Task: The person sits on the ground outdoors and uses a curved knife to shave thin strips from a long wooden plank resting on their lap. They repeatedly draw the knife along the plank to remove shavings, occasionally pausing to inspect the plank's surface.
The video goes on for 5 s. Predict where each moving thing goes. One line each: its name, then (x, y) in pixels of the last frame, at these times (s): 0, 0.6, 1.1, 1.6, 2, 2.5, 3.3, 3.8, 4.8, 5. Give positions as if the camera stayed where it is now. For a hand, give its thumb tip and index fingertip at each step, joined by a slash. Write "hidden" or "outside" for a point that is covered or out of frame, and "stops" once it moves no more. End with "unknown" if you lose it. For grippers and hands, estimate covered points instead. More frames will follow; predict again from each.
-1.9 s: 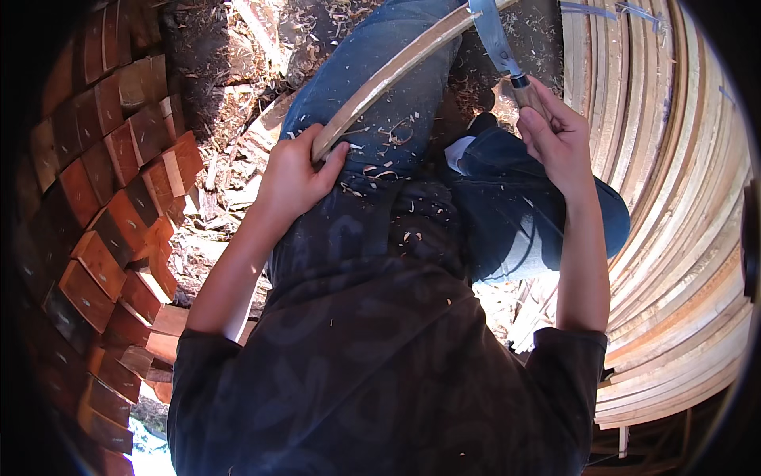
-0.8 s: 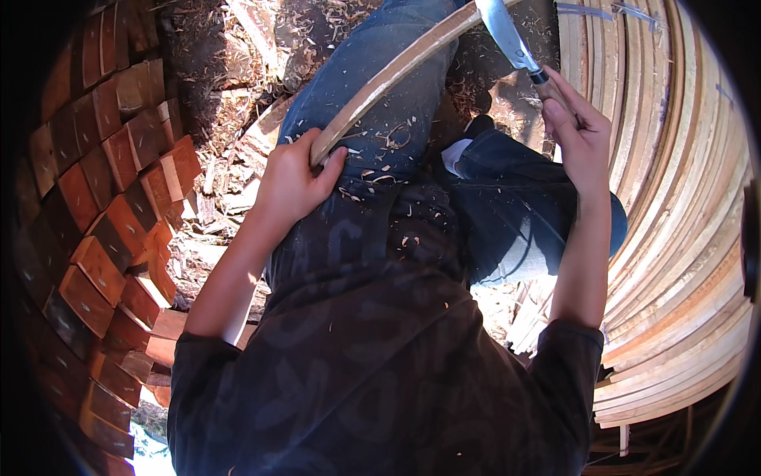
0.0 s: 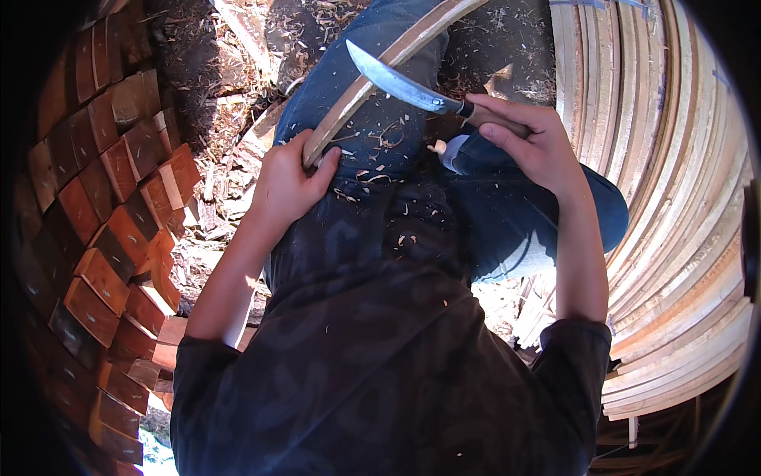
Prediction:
curved knife with wooden handle: (438, 102) (488, 62) (406, 156) (511, 59) (519, 52) (514, 50) (554, 30) (520, 42) (489, 59) (477, 65)
right hand: (498, 105)/(492, 70) (516, 102)/(516, 67) (459, 161)/(451, 137) (520, 116)/(532, 85) (536, 108)/(547, 78) (539, 95)/(549, 68) (546, 87)/(560, 64) (528, 105)/(535, 73) (519, 107)/(517, 80) (525, 99)/(511, 86)

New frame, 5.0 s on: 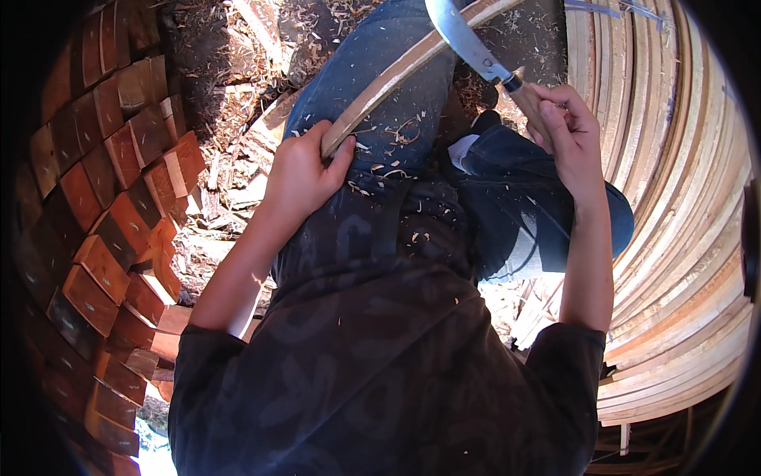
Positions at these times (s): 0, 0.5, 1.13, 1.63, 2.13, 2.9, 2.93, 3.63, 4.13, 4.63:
curved knife with wooden handle: (493, 69) (534, 59) (532, 62) (537, 55) (573, 46) (560, 55) (600, 47) (524, 66) (580, 45) (604, 46)
long narrow wooden plank: (428, 45) (429, 45) (436, 44) (437, 44) (442, 40) (444, 38) stops
right hand: (539, 106)/(525, 92) (554, 113)/(555, 87) (551, 113)/(558, 86) (560, 105)/(568, 83) (573, 109)/(581, 82) (577, 111)/(583, 87) (571, 111)/(578, 86) (549, 114)/(558, 88) (575, 106)/(583, 79) (577, 108)/(583, 81)

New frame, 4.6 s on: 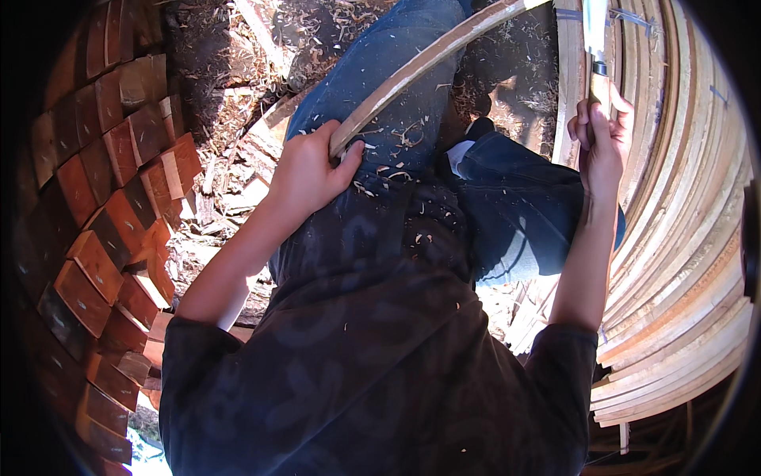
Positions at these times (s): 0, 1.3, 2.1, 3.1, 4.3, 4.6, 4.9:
curved knife with wooden handle: (597, 51) (508, 68) (545, 46) (572, 108) (613, 148) (593, 128) (634, 182)
long narrow wooden plank: (452, 42) (451, 42) (450, 43) (501, 88) (568, 109) (549, 89) (579, 134)
left hand: (360, 147)/(343, 146) (360, 147)/(342, 147) (361, 145)/(343, 145) (398, 219)/(375, 209) outside outside (364, 392)/(308, 308)
right hand: (572, 110)/(577, 84) (544, 112)/(550, 82) (539, 110)/(542, 79) (488, 120)/(495, 130) (494, 151)/(514, 162) (470, 146)/(492, 161) (512, 188)/(536, 199)

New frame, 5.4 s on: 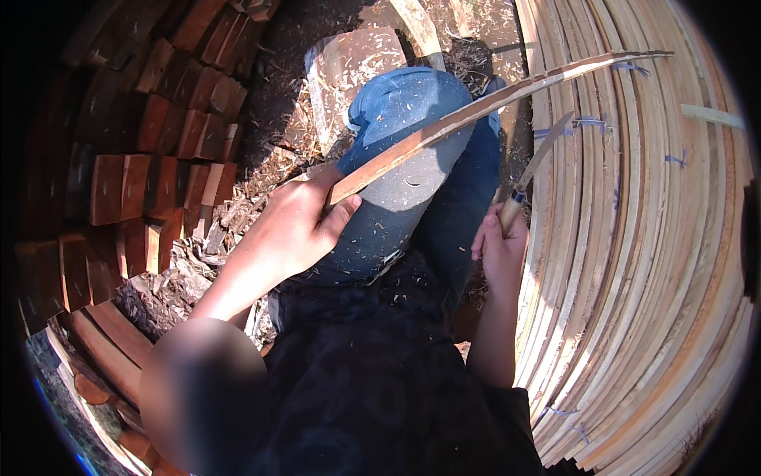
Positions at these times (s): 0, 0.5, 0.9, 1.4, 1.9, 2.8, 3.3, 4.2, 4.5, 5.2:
curved knife with wooden handle: (526, 180) (460, 160) (446, 158) (471, 141) (498, 148) (501, 150) (498, 155) (499, 153) (498, 156) (503, 158)
left hand: (358, 201)/(345, 190) (383, 179)/(358, 184) (380, 178)/(355, 188) (379, 175)/(353, 182) (376, 177)/(354, 181) (376, 171)/(353, 179) (378, 172)/(357, 175) (380, 172)/(356, 179) (377, 172)/(355, 179) (380, 176)/(356, 185)
right hand: (480, 212)/(487, 217) (460, 190)/(466, 181) (455, 179)/(469, 171) (468, 168)/(483, 171) (491, 171)/(503, 177) (495, 173)/(511, 179) (483, 178)/(496, 180) (490, 177)/(482, 177) (508, 179)/(488, 181) (499, 185)/(492, 178)

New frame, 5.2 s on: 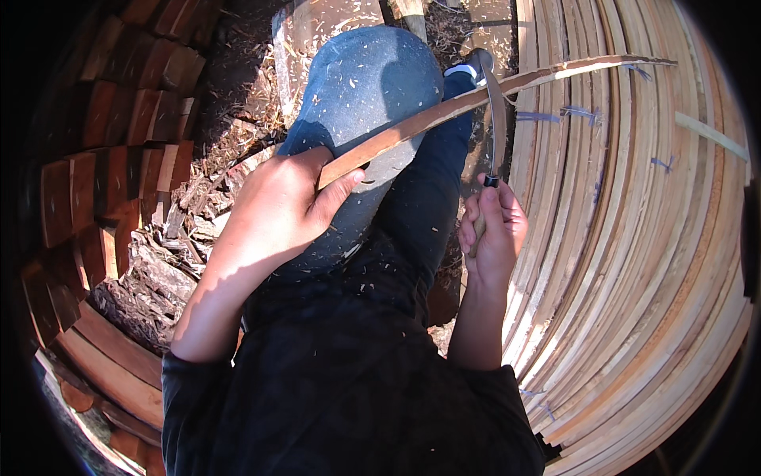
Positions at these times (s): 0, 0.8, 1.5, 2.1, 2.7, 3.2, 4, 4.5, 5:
curved knife with wooden handle: (496, 155) (489, 128) (504, 140) (505, 128) (499, 136) (593, 185) (435, 152) (460, 143) (520, 183)
long narrow wooden plank: (490, 92) (496, 78) (483, 80) (486, 87) (486, 79) (481, 79) (478, 85) (478, 88) (486, 90)
left hand: (352, 174)/(322, 183) (344, 164)/(316, 172) (343, 168)/(312, 178) (354, 171)/(326, 181) (355, 161)/(322, 178) (348, 160)/(312, 185) (360, 158)/(321, 180) (362, 160)/(327, 176) (374, 160)/(338, 174)
right hand: (488, 186)/(480, 175) (475, 151)/(472, 166) (489, 168)/(482, 188) (511, 153)/(512, 163) (489, 162)/(487, 171) (578, 197)/(565, 209) (428, 183)/(437, 171) (482, 170)/(491, 169) (501, 199)/(503, 198)

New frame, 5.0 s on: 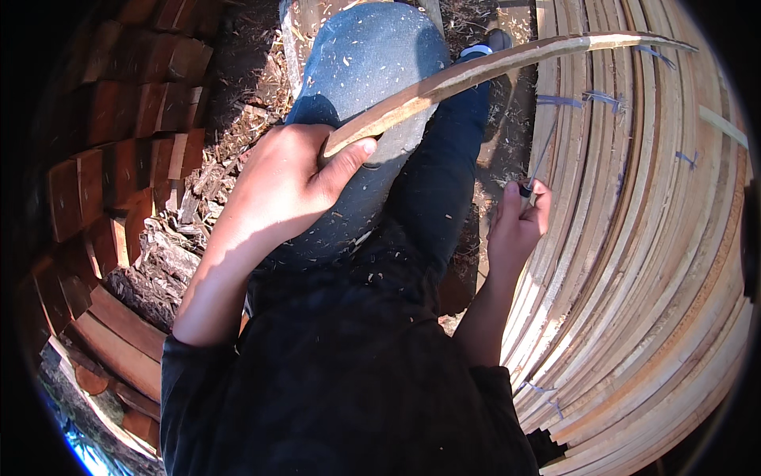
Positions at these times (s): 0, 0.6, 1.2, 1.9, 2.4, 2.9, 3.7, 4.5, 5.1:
curved knife with wooden handle: (535, 170) (497, 147) (477, 112) (456, 115) (426, 126) (488, 106) (444, 124) (523, 101) (473, 98)
long narrow wooden plank: (490, 67) (479, 65) (445, 49) (439, 50) stops
left hand: (367, 146)/(333, 161) (324, 170)/(305, 168) (311, 149)/(297, 139) (311, 147)/(291, 138) (299, 152)/(271, 137) (297, 154)/(267, 144) (300, 149)/(269, 145) stops
right hand: (514, 187)/(517, 186) (494, 181)/(491, 159) (471, 163)/(484, 126) (467, 153)/(472, 121) (482, 139)/(484, 112) (502, 141)/(506, 116) (467, 155)/(474, 125) (483, 141)/(490, 113) (484, 135)/(483, 108)

